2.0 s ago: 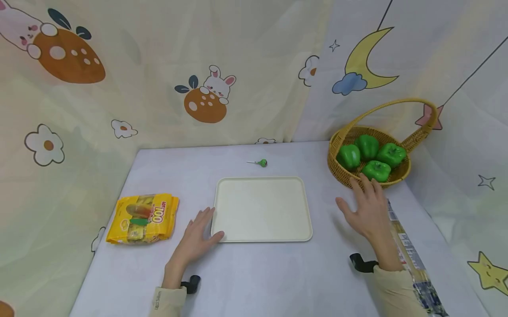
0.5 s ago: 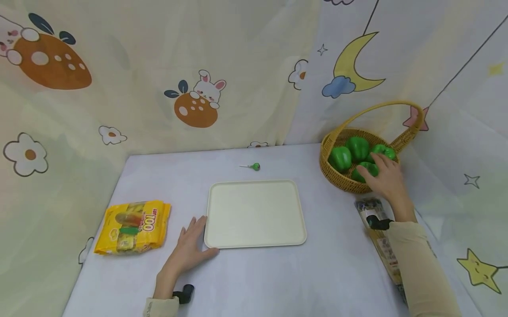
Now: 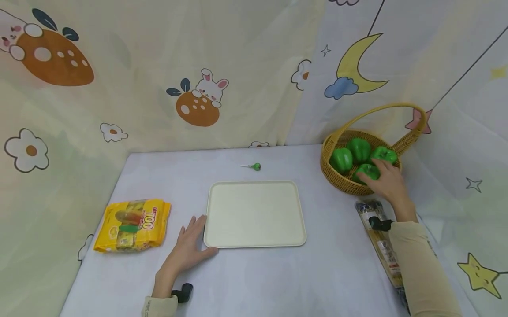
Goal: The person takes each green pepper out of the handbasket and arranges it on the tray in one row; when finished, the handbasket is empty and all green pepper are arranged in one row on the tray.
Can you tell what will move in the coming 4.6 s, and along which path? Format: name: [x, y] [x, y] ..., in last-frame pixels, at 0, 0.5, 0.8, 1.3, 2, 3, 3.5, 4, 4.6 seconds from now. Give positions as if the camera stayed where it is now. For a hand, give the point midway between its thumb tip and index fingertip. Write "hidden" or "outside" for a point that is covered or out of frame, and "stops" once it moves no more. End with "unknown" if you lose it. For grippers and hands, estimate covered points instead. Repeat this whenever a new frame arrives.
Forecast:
green bell pepper: [366, 173] [364, 172] [365, 172] [369, 167] [357, 162] [307, 184] [287, 193] [270, 201] [256, 204]
right hand: [369, 165] [364, 168] [366, 168] [369, 162] [353, 159] [304, 184] [282, 193] [265, 201] [250, 205]

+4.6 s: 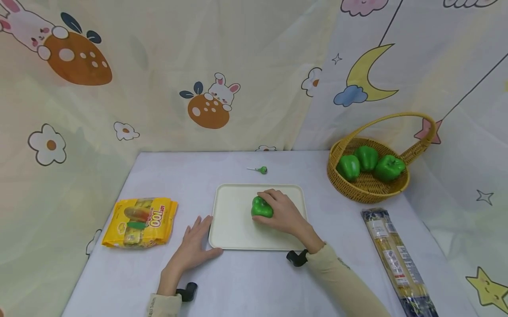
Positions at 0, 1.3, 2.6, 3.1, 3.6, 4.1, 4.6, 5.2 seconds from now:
green bell pepper: [263, 207] [244, 208] [227, 208] [224, 208] [221, 208] stops
right hand: [257, 208] [239, 209] [220, 210] [217, 210] [215, 210] stops

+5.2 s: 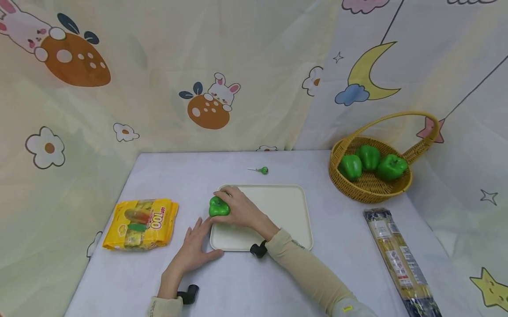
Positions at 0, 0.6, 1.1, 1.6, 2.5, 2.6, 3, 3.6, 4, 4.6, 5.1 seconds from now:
right hand: [213, 209] [223, 202] [246, 195] [289, 180] [369, 157] [375, 154] [381, 149] [395, 147] [400, 150] [396, 153] [394, 161]

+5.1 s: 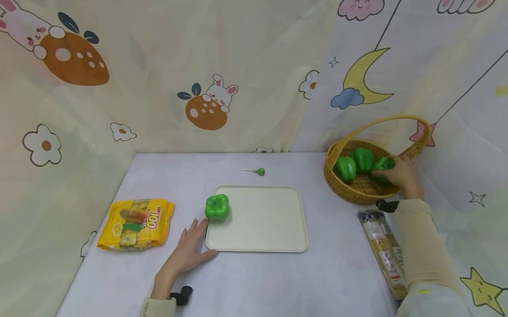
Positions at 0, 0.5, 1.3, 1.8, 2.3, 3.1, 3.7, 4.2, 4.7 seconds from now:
green bell pepper: [383, 169] [384, 170] [390, 166] [391, 162] [381, 165] [321, 179] [289, 191] [269, 198] [255, 205]
right hand: [388, 164] [390, 165] [395, 160] [398, 156] [385, 159] [323, 177] [287, 189] [268, 198] [253, 207]

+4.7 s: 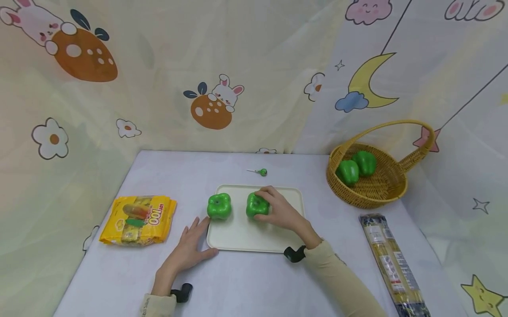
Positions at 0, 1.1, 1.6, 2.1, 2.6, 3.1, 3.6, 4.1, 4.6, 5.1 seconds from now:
green bell pepper: [258, 205] [246, 207] stops
right hand: [256, 206] [244, 208] [241, 208] [242, 207] [240, 207] [241, 206] [265, 196] [302, 187] [336, 173] [359, 159]

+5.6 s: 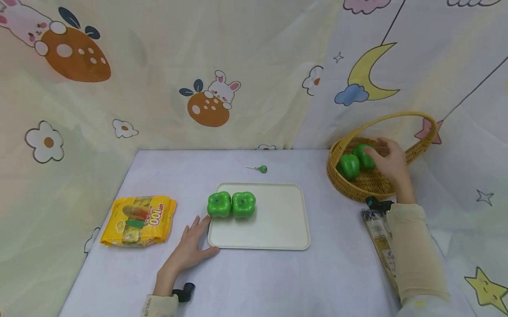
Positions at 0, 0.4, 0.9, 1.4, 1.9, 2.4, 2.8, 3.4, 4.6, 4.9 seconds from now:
green bell pepper: [365, 157] [365, 157] [365, 157] [365, 157] [365, 156] [365, 156] [366, 156] [368, 152] [379, 147] [377, 152]
right hand: [377, 141] [379, 141] [380, 138] [379, 136] [373, 139] [368, 142] [365, 145] [371, 141] [386, 138] [385, 144]

